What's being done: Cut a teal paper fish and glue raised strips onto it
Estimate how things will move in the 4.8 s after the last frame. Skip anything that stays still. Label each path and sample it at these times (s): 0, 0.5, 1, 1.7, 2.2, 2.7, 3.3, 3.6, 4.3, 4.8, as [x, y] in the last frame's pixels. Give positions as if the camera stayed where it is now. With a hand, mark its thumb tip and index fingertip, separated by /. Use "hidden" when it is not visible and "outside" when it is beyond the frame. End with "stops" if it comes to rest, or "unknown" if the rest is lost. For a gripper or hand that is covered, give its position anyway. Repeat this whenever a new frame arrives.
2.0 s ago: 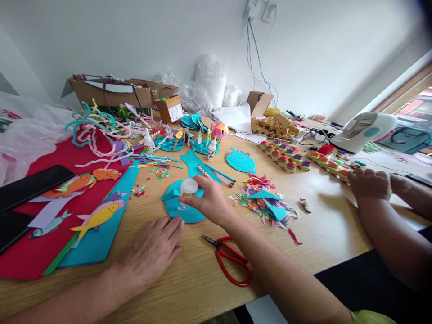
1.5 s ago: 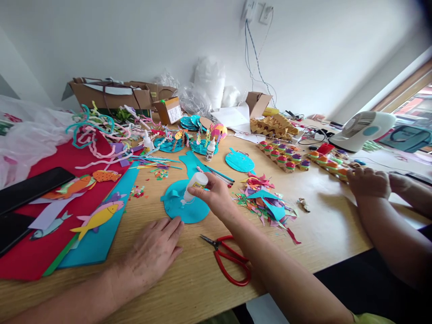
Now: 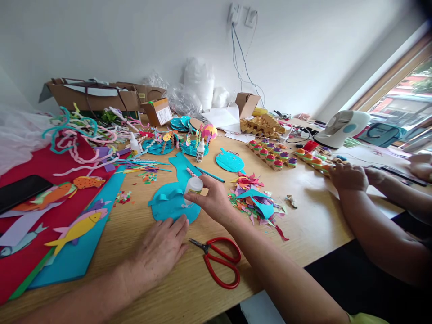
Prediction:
small glue bottle with yellow label: [194, 188] [193, 188] [193, 187] [195, 186] [194, 187] [195, 186] [195, 186] [199, 183] [206, 183] [206, 185]
right hand: [182, 195]/[193, 193] [183, 194]/[191, 192] [182, 194]/[190, 191] [183, 193]/[192, 191] [183, 194]/[193, 191] [183, 194]/[192, 191] [184, 193]/[192, 190] [187, 191]/[195, 186] [197, 189]/[204, 187] [197, 190]/[204, 188]

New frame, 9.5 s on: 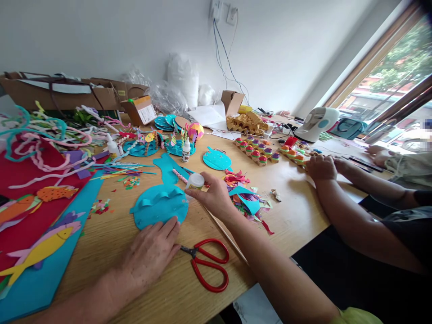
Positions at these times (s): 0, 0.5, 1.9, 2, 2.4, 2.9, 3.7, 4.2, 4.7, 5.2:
small glue bottle with yellow label: [194, 183] [194, 183] [206, 181] [205, 181] [194, 196] [205, 177] [200, 162] stops
left hand: [173, 242]/[181, 226] [173, 242]/[180, 226] [189, 242]/[202, 229] [194, 235]/[199, 215] [199, 200]/[193, 186] [213, 179]/[212, 177] [163, 187]/[167, 190] [161, 180]/[165, 182] [150, 130]/[156, 120] [162, 142]/[166, 141]
right hand: [183, 190]/[192, 187] [183, 190]/[192, 188] [214, 171]/[211, 177] [212, 173]/[210, 177] [205, 191]/[205, 190] [205, 189]/[207, 184] [207, 169]/[209, 166] [206, 166]/[210, 163] [190, 185]/[193, 182] [193, 180]/[194, 181]

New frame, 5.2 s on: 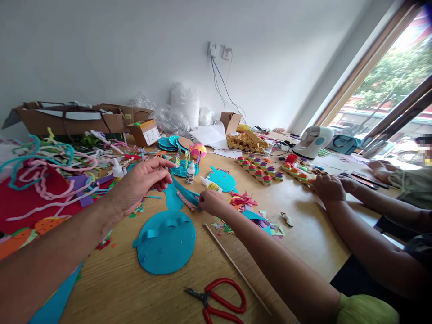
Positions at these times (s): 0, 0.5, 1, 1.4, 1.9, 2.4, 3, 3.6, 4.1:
single teal paper strip: [187, 191] [193, 190] [199, 187] [203, 181] [197, 187] [186, 221] [184, 241] [156, 251] [153, 249]
left hand: [172, 172]/[175, 169] [184, 191]/[194, 184] [197, 188]/[198, 181] [196, 182]/[198, 175] [179, 186]/[176, 192] [179, 228]/[177, 239] [167, 249]/[166, 248] [132, 258]/[139, 253] [113, 278]/[131, 263]
right hand: [199, 204]/[200, 205] [205, 194]/[202, 197] [208, 188]/[205, 190] [207, 186]/[208, 179] [215, 188]/[211, 193] [190, 233]/[187, 211] [195, 246]/[184, 235] [181, 245]/[176, 241] [171, 241]/[166, 239]

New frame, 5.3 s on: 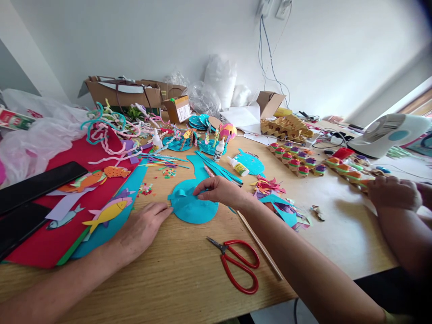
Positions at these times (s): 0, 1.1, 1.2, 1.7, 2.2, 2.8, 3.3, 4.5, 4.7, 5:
single teal paper strip: [186, 202] [185, 201] [185, 201] [190, 199] [204, 196] stops
left hand: [158, 216]/[175, 212] [162, 216]/[177, 212] [162, 215]/[175, 210] [187, 205]/[194, 183] [185, 200]/[199, 193] [187, 200]/[200, 198] [187, 199]/[198, 196] [188, 199]/[196, 193] stops
right hand: [197, 198]/[192, 198] [192, 199]/[187, 198] [193, 199]/[187, 198] [193, 199]/[192, 196] [223, 199]/[221, 198] [227, 202]/[220, 203] [224, 205]/[219, 206] [218, 202]/[215, 205] stops

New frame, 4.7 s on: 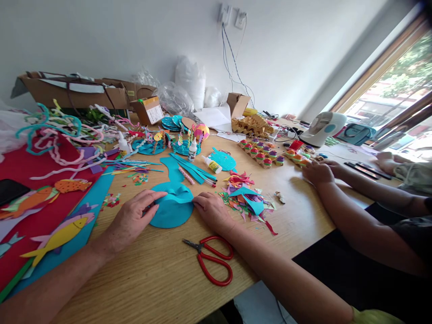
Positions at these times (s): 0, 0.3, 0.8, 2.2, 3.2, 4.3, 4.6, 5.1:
wooden skewer: hidden hidden hidden [220, 210] [203, 227] [202, 229] [201, 232] [199, 233]
right hand: [194, 202]/[191, 205] [194, 202]/[191, 205] [197, 205]/[190, 205] [232, 221]/[230, 225] [210, 233]/[204, 235] [205, 235]/[200, 236] [203, 234]/[199, 236] [203, 235]/[196, 234]

